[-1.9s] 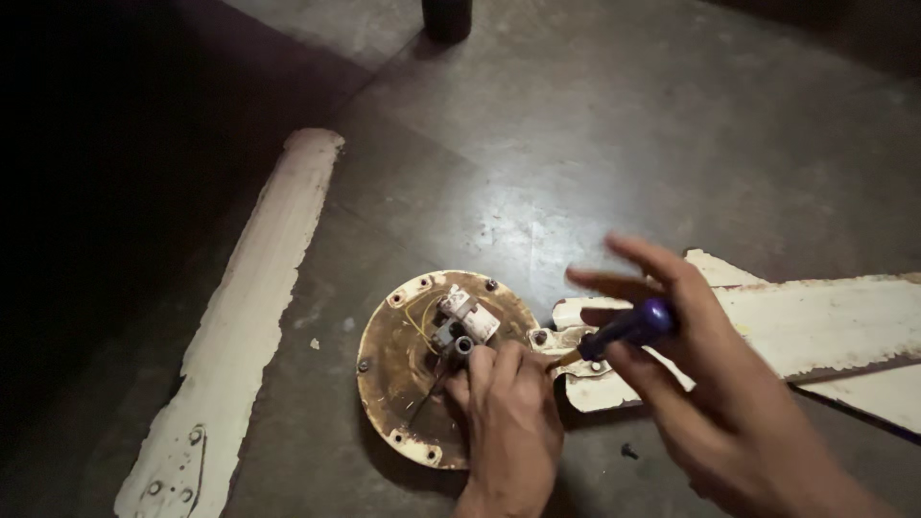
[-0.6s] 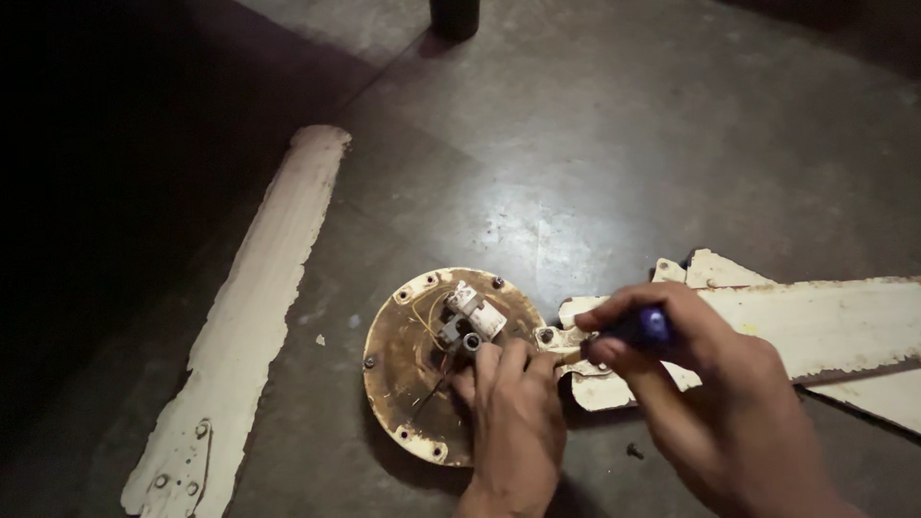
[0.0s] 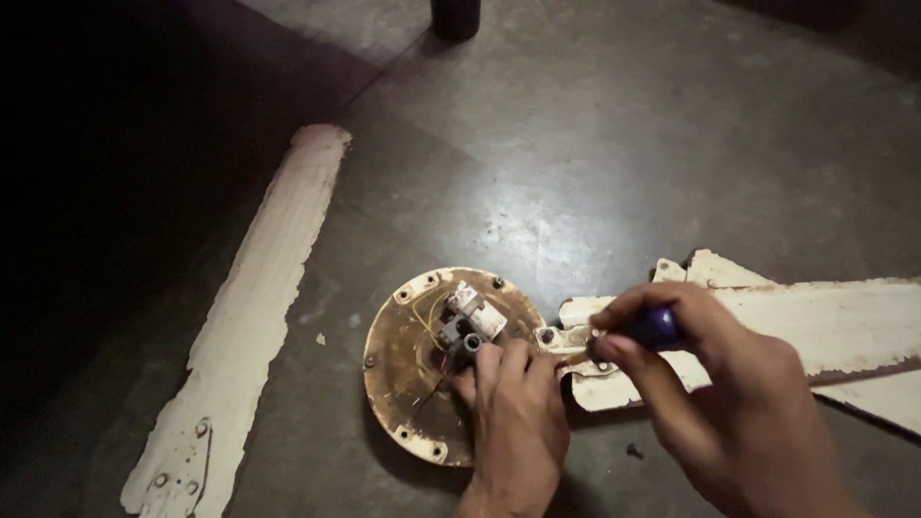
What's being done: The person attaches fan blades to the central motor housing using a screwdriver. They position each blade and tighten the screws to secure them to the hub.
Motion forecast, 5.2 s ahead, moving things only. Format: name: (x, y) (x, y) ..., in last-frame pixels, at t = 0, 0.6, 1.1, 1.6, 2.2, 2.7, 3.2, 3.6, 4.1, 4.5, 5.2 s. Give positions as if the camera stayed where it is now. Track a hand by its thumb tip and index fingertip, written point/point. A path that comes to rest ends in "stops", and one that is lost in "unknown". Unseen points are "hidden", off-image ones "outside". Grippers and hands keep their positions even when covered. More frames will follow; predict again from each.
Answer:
blue-handled screwdriver: (619, 340) (610, 331) (602, 343) (623, 338) (596, 349) (615, 358) (607, 348) (622, 338) (631, 355) (619, 344) (620, 341)
right hand: (592, 338)/(599, 308) (597, 334)/(617, 303) (595, 372)/(581, 311) (624, 350)/(626, 267) (602, 376)/(581, 313) (610, 376)/(610, 266) (599, 358)/(617, 289) (611, 346)/(626, 317) (599, 354)/(626, 327) (595, 342)/(613, 315) (592, 345)/(610, 322)

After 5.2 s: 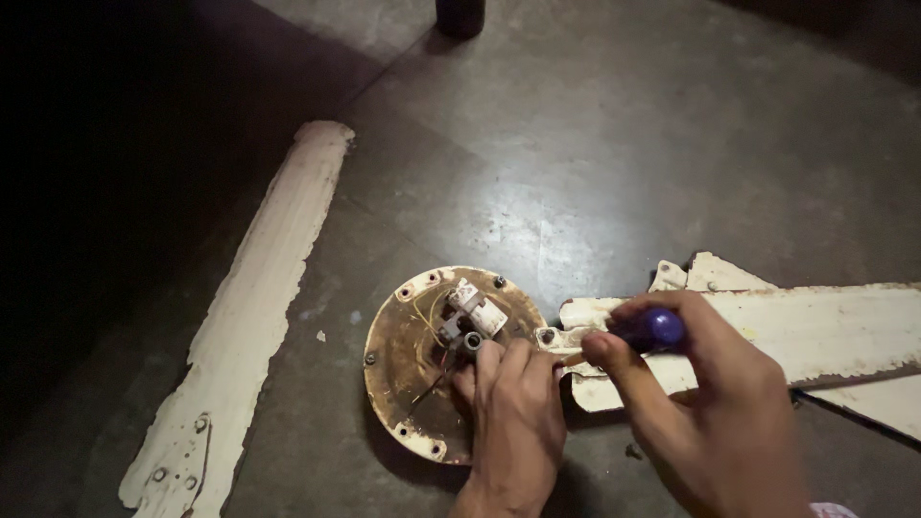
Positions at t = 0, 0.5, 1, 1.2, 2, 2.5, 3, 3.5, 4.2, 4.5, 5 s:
blue-handled screwdriver: (622, 340) (607, 346) (620, 337) (610, 346) (676, 317) (692, 318) (661, 338) (644, 342) (639, 333) (635, 324) (629, 327)
round fan motor housing: (460, 364) (459, 365) (463, 363) (460, 364) (458, 368) (463, 370) (468, 368) (468, 368) (468, 370) (467, 371) (459, 393)
worn white fan blade: (779, 335) (779, 335) (779, 335) (779, 335) (779, 335) (779, 335) (779, 335) (859, 354) (829, 347) (824, 349) (813, 375)
left hand: (555, 371)/(557, 368) (551, 371)/(556, 368) (556, 372)/(559, 367) (555, 370)/(558, 368) (550, 386)/(547, 366) (542, 405)/(547, 367) (540, 407)/(525, 374) (350, 364)/(361, 387) (379, 355)/(393, 376) (380, 353)/(392, 376) (376, 381)/(383, 385)
right hand: (594, 344)/(612, 321) (585, 347)/(611, 314) (604, 344)/(612, 315) (590, 347)/(605, 317) (719, 275)/(709, 266) (745, 266)/(724, 259) (630, 350)/(650, 350) (638, 353)/(632, 283) (622, 346)/(624, 291) (630, 343)/(628, 294) (623, 344)/(632, 326)

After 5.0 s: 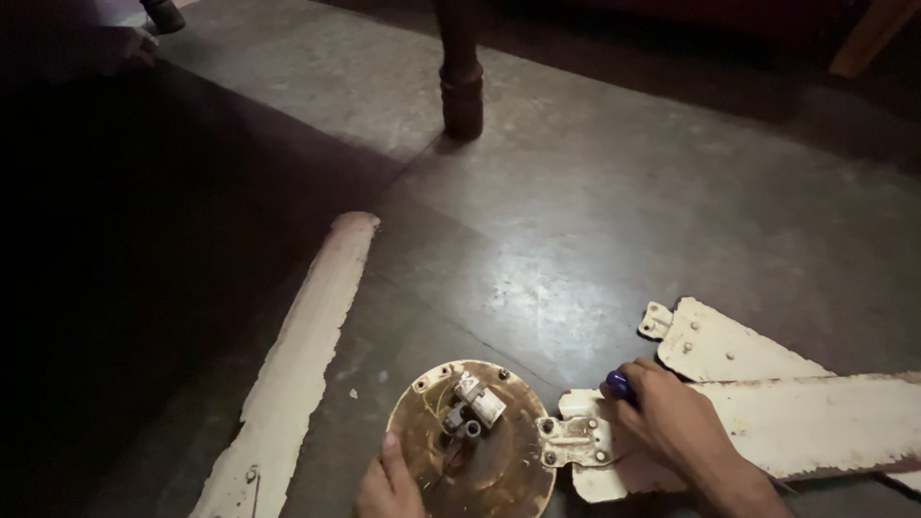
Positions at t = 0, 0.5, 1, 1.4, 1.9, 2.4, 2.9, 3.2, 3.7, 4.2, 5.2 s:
blue-handled screwdriver: (620, 386) (706, 347) (817, 431) (737, 413) (676, 418) (652, 428) (647, 427) (644, 429) (624, 415) (615, 415) (593, 412)
worn white fan blade: (760, 429) (732, 417) stops
left hand: (393, 437)/(398, 441) (365, 429)/(350, 434) outside/(636, 498) (576, 474)/(563, 442) (555, 456)/(540, 421) (549, 443)/(544, 424) (550, 440)/(542, 429) (552, 444)/(543, 429) (557, 442)/(548, 438) (554, 436)/(548, 433) (552, 446)/(545, 439)
right hand: (615, 401)/(624, 385) (663, 340)/(672, 337) outside/(829, 387) (847, 347)/(733, 374) (666, 423)/(674, 414) (640, 439)/(648, 418) (630, 437)/(639, 416) (631, 443)/(634, 418) (601, 433)/(609, 407) (595, 431)/(599, 405) (601, 417)/(603, 386)

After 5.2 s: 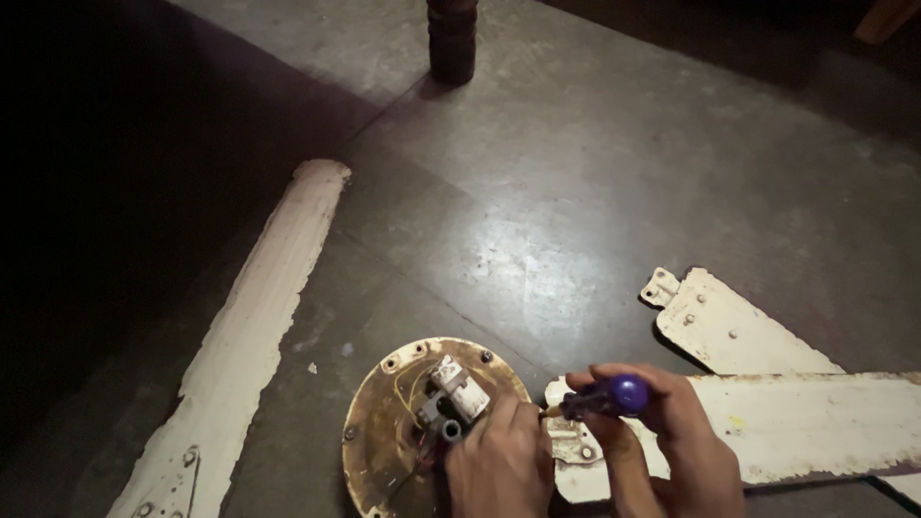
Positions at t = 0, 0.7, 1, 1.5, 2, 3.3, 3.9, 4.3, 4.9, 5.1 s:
blue-handled screwdriver: (590, 403) (599, 398) (620, 396) (627, 392) (617, 373) (610, 385) (615, 389) stops
left hand: (537, 433)/(530, 425) (537, 426)/(530, 423) (539, 428)/(531, 422) (531, 423)/(532, 409) (534, 433)/(537, 423) (536, 428)/(539, 416) (544, 422)/(542, 407) stops
right hand: (599, 410)/(604, 374) (591, 403)/(603, 373) (620, 387)/(635, 361) (626, 379)/(642, 356) (622, 363)/(621, 343) (599, 388)/(606, 360) (594, 395)/(629, 356) (616, 379)/(641, 347) stops

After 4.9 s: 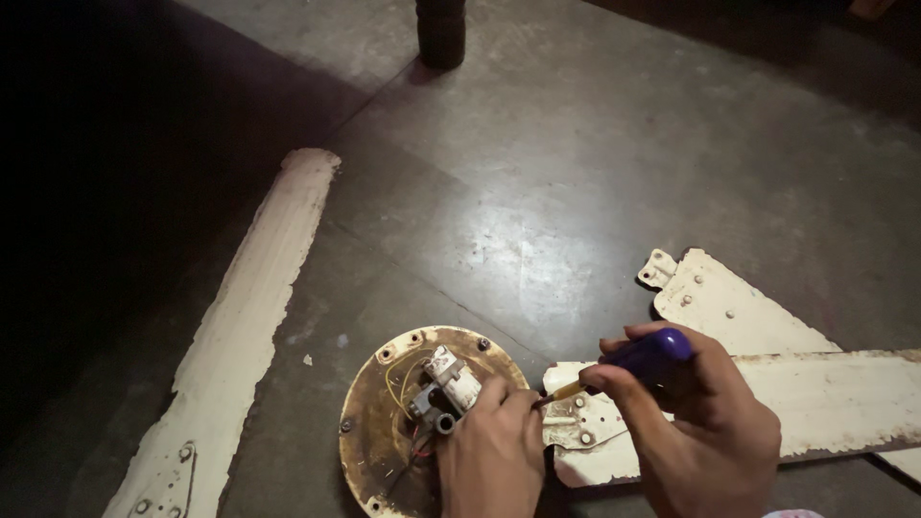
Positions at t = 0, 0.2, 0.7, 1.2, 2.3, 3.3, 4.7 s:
right hand: (604, 370)/(632, 336) (600, 371)/(629, 333) (617, 374)/(617, 335) (599, 383)/(603, 343) (589, 387)/(605, 358) (587, 379)/(622, 370) (600, 379)/(599, 330)

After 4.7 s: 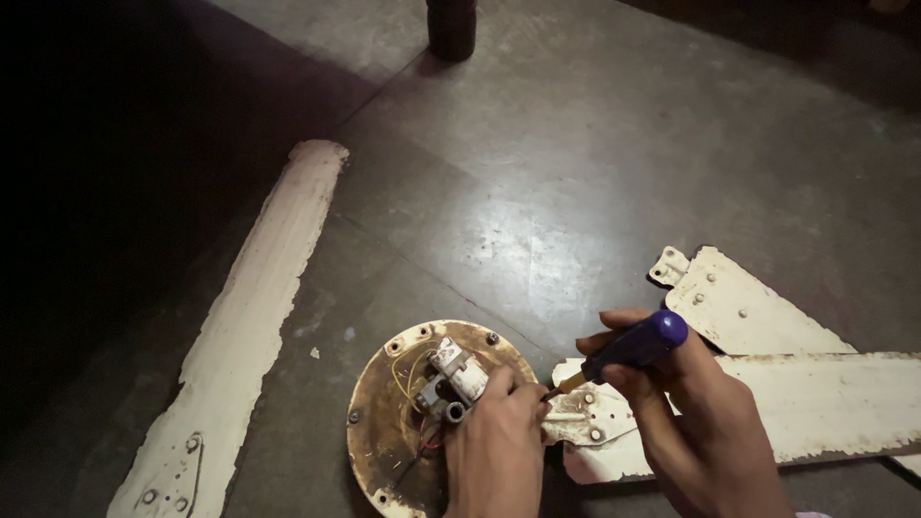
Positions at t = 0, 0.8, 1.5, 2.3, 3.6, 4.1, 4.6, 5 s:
blue-handled screwdriver: (612, 358) (616, 364) (616, 369) (626, 361) (622, 366) (619, 368) (627, 374) (578, 406)
left hand: (539, 409)/(541, 393) (535, 406)/(539, 405) (537, 403)/(539, 402) (542, 405)/(540, 391) (546, 414)/(540, 405) (545, 408)/(539, 406) (548, 414)/(541, 418) (538, 421)/(538, 418)
right hand: (614, 373)/(612, 323) (609, 363)/(622, 335) (597, 372)/(628, 344) (632, 355)/(656, 329) (618, 365)/(643, 337) (604, 372)/(633, 351) (611, 395)/(608, 328) (614, 396)/(661, 391)

